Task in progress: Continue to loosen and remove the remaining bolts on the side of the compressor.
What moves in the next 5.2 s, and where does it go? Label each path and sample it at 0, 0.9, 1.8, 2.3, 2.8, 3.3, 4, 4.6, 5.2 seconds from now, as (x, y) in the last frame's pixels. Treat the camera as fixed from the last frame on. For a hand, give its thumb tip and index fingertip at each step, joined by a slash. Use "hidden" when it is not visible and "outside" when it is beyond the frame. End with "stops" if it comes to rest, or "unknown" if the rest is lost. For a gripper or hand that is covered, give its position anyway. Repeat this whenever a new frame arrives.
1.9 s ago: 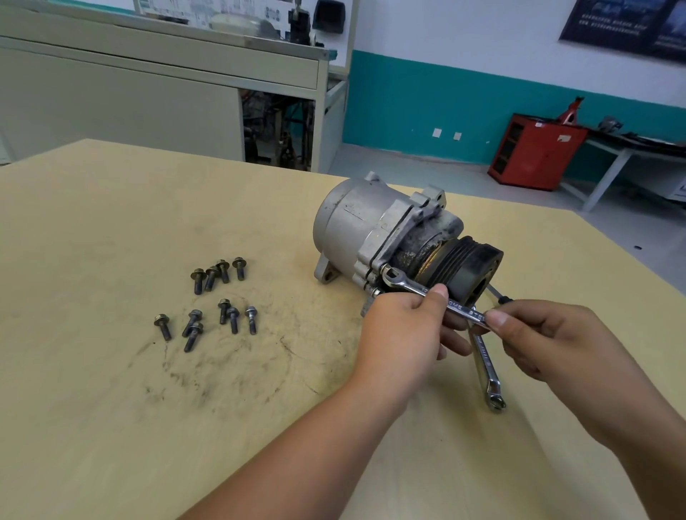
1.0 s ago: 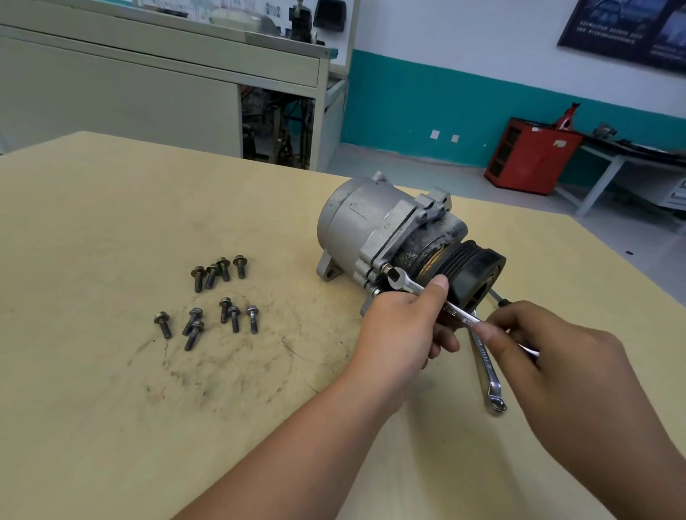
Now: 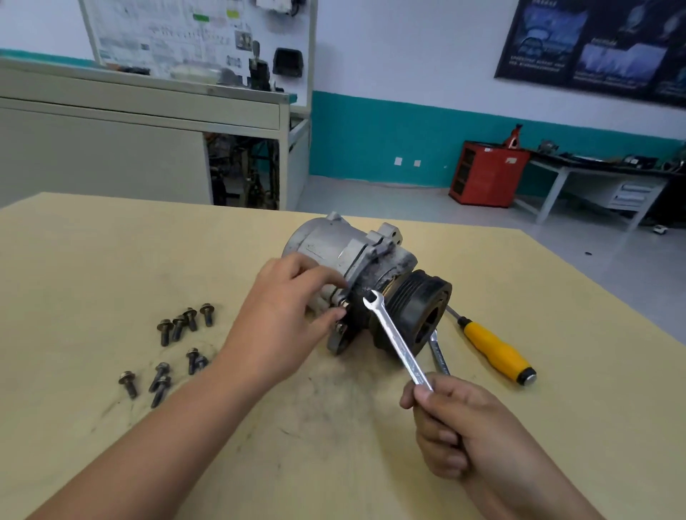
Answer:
grey metal compressor with black pulley: (364, 279) (375, 280) (359, 278) (362, 275) (372, 242) (311, 242) (321, 251) (309, 256) (304, 260)
silver open-end wrench: (411, 362) (478, 291) (457, 285) (448, 280) (432, 184) (401, 183) (389, 134) (333, 183) (330, 186)
brass-toned flange bolt: (342, 302) hidden hidden hidden hidden (305, 265) stops
left hand: (341, 309)/(345, 284) (388, 277)/(363, 217) (373, 375)/(392, 266) (354, 315)/(417, 255) (403, 275)/(369, 156) (327, 247)/(264, 161) (338, 307)/(271, 220) (302, 161)/(301, 176) (332, 208)/(337, 195)
right hand: (409, 390)/(404, 411) (461, 302)/(444, 292) (440, 295)/(419, 281) (440, 274)/(409, 278) (424, 184)/(406, 202) (404, 175)/(387, 170) (384, 89)/(373, 115) (315, 142)/(329, 146) (320, 147)/(318, 159)

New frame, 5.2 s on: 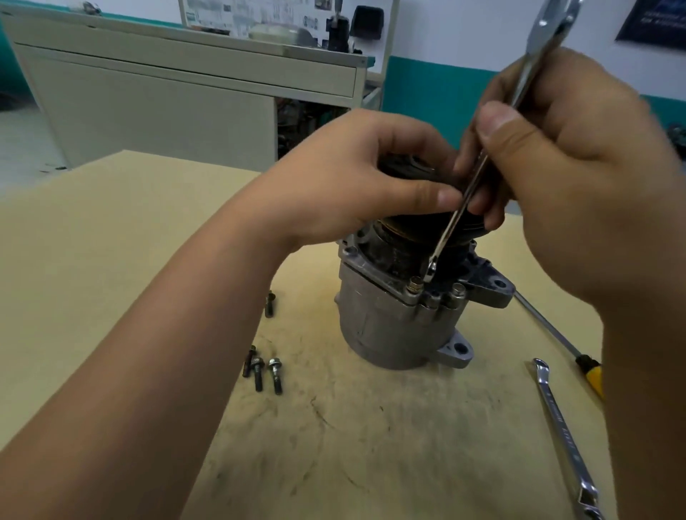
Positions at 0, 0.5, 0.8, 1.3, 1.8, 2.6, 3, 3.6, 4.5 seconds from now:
silver open-end wrench: (480, 166) (489, 178) (486, 180) (482, 180) (470, 171) (447, 170) (465, 166) (468, 164) (475, 163)
left hand: (462, 199)/(470, 179) (468, 211)/(463, 186) (471, 213)/(463, 187) (478, 202)/(483, 169) (471, 207)/(475, 180) (467, 209)/(456, 186) (491, 213)/(464, 199) (481, 178)/(463, 176) (496, 194)/(455, 193)
right hand: (478, 98)/(470, 119) (506, 124)/(480, 141) (499, 124)/(477, 142) (494, 125)/(487, 105) (456, 85)/(439, 136) (459, 72)/(428, 33) outside/(457, 14) (501, 40)/(479, 21) (501, 50)/(482, 75)

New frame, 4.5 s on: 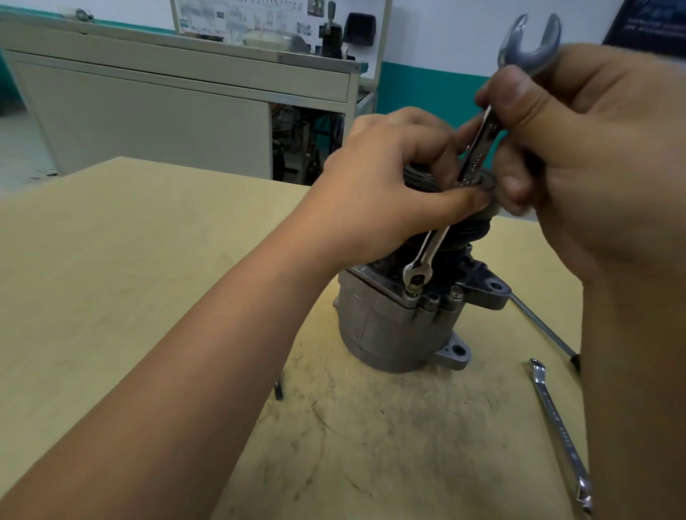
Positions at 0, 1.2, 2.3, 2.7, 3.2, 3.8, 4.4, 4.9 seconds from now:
silver open-end wrench: (469, 169) (463, 171) (455, 168) (459, 176) (469, 165) (469, 165) (450, 167) (454, 154)
left hand: (489, 199)/(450, 198) (463, 202)/(436, 195) (472, 220)/(435, 197) (470, 199)/(465, 184) (478, 194)/(467, 174) (481, 198)/(463, 183) (468, 206)/(469, 193) (454, 206)/(424, 193)
right hand: (492, 63)/(474, 86) (469, 90)/(452, 98) (445, 117)/(409, 107) (459, 109)/(445, 105) (465, 95)/(436, 96) (466, 95)/(431, 101) (441, 113)/(417, 129) (455, 104)/(439, 153)

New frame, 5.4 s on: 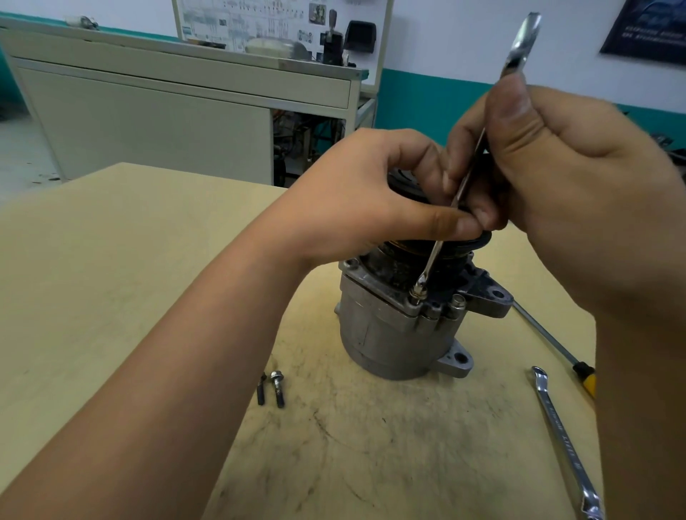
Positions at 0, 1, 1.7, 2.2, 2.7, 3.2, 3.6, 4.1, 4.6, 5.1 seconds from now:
silver open-end wrench: (464, 182) (466, 184) (461, 178) (457, 193) (483, 190) (480, 193) (486, 190) (454, 184) (464, 185) (462, 189)
left hand: (479, 232)/(440, 213) (463, 220)/(470, 204) (467, 217)/(469, 192) (470, 231)/(476, 194) (474, 225)/(471, 212) (470, 228)/(463, 217) (480, 223)/(482, 213) (475, 216)/(460, 198) (464, 227)/(462, 212) (474, 228)/(473, 203)
right hand: (485, 85)/(447, 182) (455, 88)/(448, 135) (470, 103)/(450, 100) (473, 86)/(440, 166) (524, 53)/(469, 131) (516, 64)/(464, 140) (507, 88)/(478, 114) (435, 131)/(417, 116) (460, 130)/(416, 158) (442, 141)/(413, 132)

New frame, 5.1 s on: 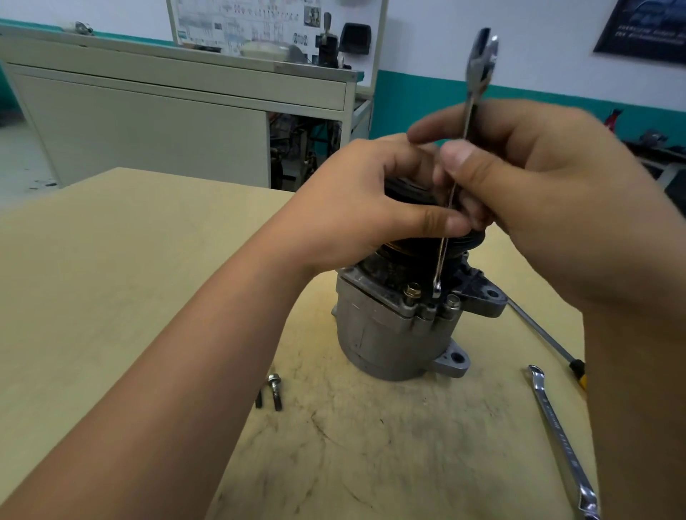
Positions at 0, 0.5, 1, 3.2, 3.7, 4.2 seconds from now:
silver open-end wrench: (453, 191) (453, 176) (435, 184) hidden hidden (458, 185)
left hand: (467, 229)/(466, 204) (470, 211)/(441, 198) (462, 244)/(463, 220) (472, 250)/(465, 239) (470, 255)/(467, 232) (470, 252)/(471, 234)
right hand: (433, 143)/(404, 135) (455, 126)/(427, 149) (430, 142)/(406, 165) unknown

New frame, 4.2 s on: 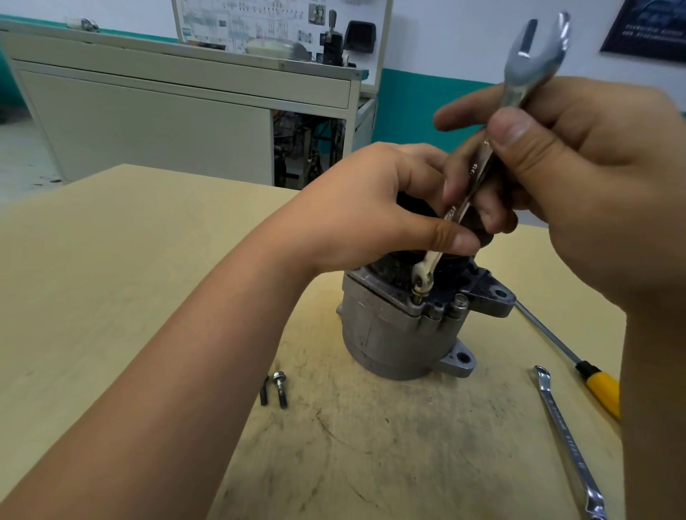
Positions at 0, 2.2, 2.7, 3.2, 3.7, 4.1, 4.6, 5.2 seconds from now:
silver open-end wrench: (472, 182) hidden hidden (565, 139) (617, 156) (554, 203) (538, 208) (522, 202)
brass-toned flange bolt: (418, 293) (407, 292) (360, 319) (239, 386) (242, 382) hidden hidden hidden

